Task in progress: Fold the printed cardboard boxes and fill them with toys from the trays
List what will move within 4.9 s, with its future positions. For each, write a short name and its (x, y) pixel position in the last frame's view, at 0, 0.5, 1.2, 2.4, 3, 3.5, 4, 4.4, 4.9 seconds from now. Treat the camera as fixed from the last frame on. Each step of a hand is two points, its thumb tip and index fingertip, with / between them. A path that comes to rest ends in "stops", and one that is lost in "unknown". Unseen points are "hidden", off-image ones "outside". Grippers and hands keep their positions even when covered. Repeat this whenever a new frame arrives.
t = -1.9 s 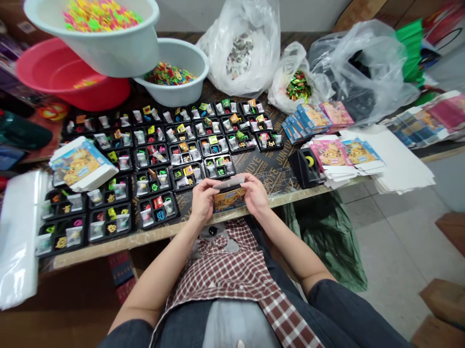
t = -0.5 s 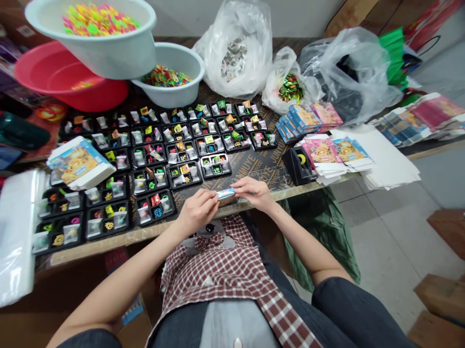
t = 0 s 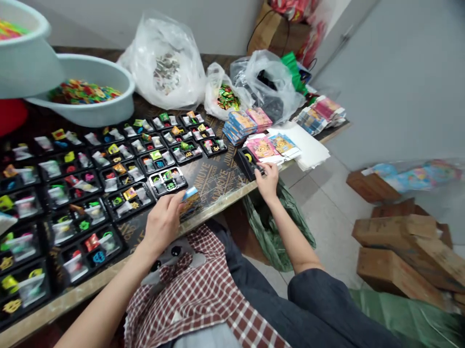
blue printed cardboard box: (188, 197) (198, 198) (197, 198) (218, 171) (221, 169) stops
blue printed cardboard box: outside outside outside outside outside (96, 217) (166, 215) (164, 209) (175, 208)
left hand: (182, 204)/(187, 194) (187, 204)/(199, 198) (188, 203)/(194, 193) (61, 195)/(40, 195) outside (94, 227)/(81, 220) (175, 231)/(182, 206) (175, 215)/(179, 208) (164, 203)/(169, 203)
right hand: (252, 171)/(251, 166) (259, 167)/(260, 168) (241, 184)/(237, 185) (223, 171)/(224, 163) (215, 180)/(217, 167) (180, 195)/(177, 183) (172, 206)/(186, 202) (180, 207)/(175, 197) (192, 192)/(185, 194)

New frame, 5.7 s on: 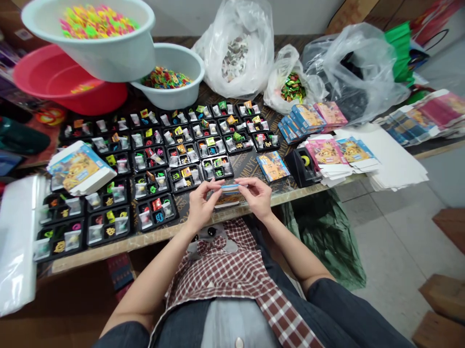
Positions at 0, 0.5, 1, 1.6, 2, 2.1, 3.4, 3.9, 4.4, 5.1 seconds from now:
blue printed cardboard box: (229, 194) (230, 195) (251, 192) (251, 191) (252, 192) (251, 193) (232, 205) (204, 211) (210, 198) (224, 202)
black tray of toys: (217, 168) (217, 168) (217, 168) (217, 168) (217, 168) (217, 168) (217, 168) (215, 169) (238, 179) (247, 198)
left hand: (223, 189)/(220, 189) (228, 197)/(224, 198) (233, 195)/(252, 189) (233, 191)/(248, 185) (236, 194)/(247, 185) (237, 194)/(246, 187) (239, 214)/(237, 189) (213, 226)/(223, 189) (218, 213)/(218, 175) (234, 218)/(230, 183)
right hand: (239, 186)/(238, 185) (237, 198)/(231, 195) (312, 175)/(312, 174) (316, 182)/(315, 186) (284, 191)/(276, 188) (263, 198)/(253, 194) (246, 200)/(238, 190) (218, 184)/(212, 158) (241, 192)/(235, 164) (241, 212)/(229, 180)

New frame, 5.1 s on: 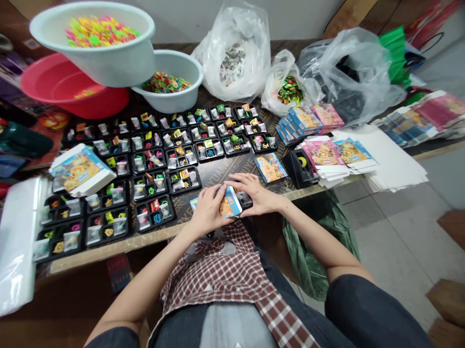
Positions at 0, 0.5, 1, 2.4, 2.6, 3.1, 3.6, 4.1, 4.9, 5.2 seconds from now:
blue printed cardboard box: (220, 203) (222, 196) (228, 194) (230, 196) (241, 194) (240, 190) (239, 188) (240, 191) (236, 195) (271, 164)
left hand: (231, 219)/(227, 184) (235, 209)/(229, 177) (217, 185)/(222, 187) (223, 197)/(224, 201) (231, 193)/(239, 190) (226, 194)/(242, 189) (227, 191)/(240, 187) (230, 194)/(242, 186) (239, 209)/(248, 209) (204, 194)/(209, 188)
right hand: (237, 213)/(225, 181) (239, 185)/(233, 185) (230, 179)/(232, 171) (237, 193)/(235, 195) (256, 191)/(254, 185) (310, 176)/(310, 176) (314, 183)/(314, 185) (277, 193)/(267, 190) (247, 193)/(240, 200) (281, 165)/(279, 158)

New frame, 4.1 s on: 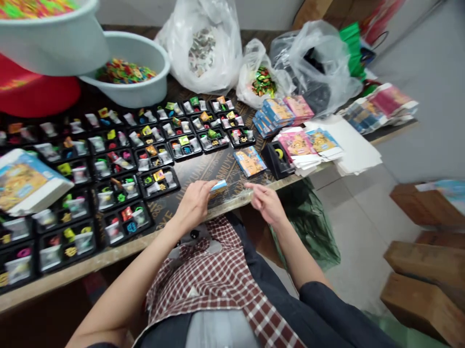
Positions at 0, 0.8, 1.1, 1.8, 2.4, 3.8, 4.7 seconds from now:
blue printed cardboard box: (217, 189) (214, 194) (249, 158) (255, 160) stops
blue printed cardboard box: (23, 182) (23, 182) (23, 182) (12, 184) (60, 181) (196, 192) (194, 187)
left hand: (207, 193)/(219, 184) (218, 208)/(227, 206) (180, 196)/(184, 190) (19, 187)/outside (60, 183)/(43, 170) (189, 185)/(193, 186) (192, 185)/(192, 185)
right hand: (255, 187)/(246, 186) (226, 191)/(220, 198) (259, 159)/(257, 152) (238, 162)/(239, 149) (213, 176)/(212, 164) (208, 187)/(208, 182) (209, 177)/(208, 180)

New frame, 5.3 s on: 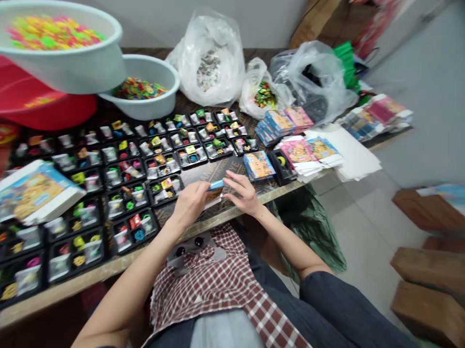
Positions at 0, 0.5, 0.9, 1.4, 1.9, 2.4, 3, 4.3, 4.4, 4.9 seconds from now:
blue printed cardboard box: (214, 190) (220, 194) (220, 194) (223, 196) (223, 196) (217, 194) (201, 217) (196, 210) (197, 209) (198, 202)
black tray of toys: (166, 189) (166, 189) (166, 189) (166, 189) (166, 189) (166, 189) (166, 189) (220, 202) (220, 202) (213, 188)
left hand: (208, 189)/(210, 188) (210, 197)/(225, 187) (208, 195)/(225, 186) (212, 198)/(224, 186) (215, 199)/(224, 194) (206, 192)/(203, 186) (214, 232)/(210, 193) (208, 223)/(205, 188) (210, 220)/(207, 187) (210, 211)/(203, 181)
right hand: (229, 189)/(225, 180) (288, 174)/(288, 173) (297, 178)/(296, 181) (279, 185)/(276, 185) (228, 197)/(218, 200) (232, 201)/(232, 196) (210, 191)/(208, 166) (218, 216)/(198, 189) (216, 218)/(199, 186) (213, 190)/(212, 186)

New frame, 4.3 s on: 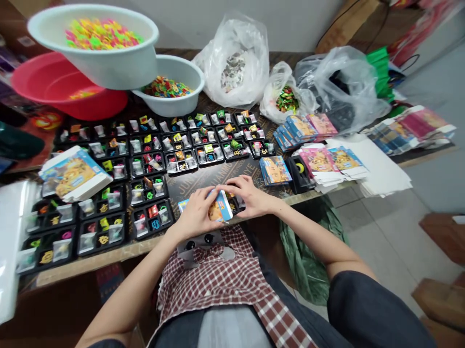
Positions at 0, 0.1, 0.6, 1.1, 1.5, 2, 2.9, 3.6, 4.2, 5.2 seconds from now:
blue printed cardboard box: (211, 207) (212, 206) (214, 200) (227, 198) (227, 200) (229, 202) (240, 198) (239, 196) (239, 197) (267, 173)
black tray of toys: (235, 202) (236, 202) (230, 187) hidden hidden hidden hidden hidden hidden hidden
left hand: (221, 221)/(221, 187) (223, 219)/(224, 186) (224, 210)/(220, 179) (219, 193)/(224, 192) (219, 192)/(217, 186) (225, 200)/(223, 201) (234, 197)/(240, 195) (228, 197)/(245, 191) (230, 197)/(240, 191) (178, 184)/(177, 175)
right hand: (232, 215)/(215, 186) (230, 218)/(217, 184) (230, 190)/(228, 185) (231, 178)/(228, 177) (239, 183)/(233, 172) (238, 192)/(235, 192) (271, 188)/(271, 180) (313, 187)/(313, 190) (256, 206)/(244, 200) unknown

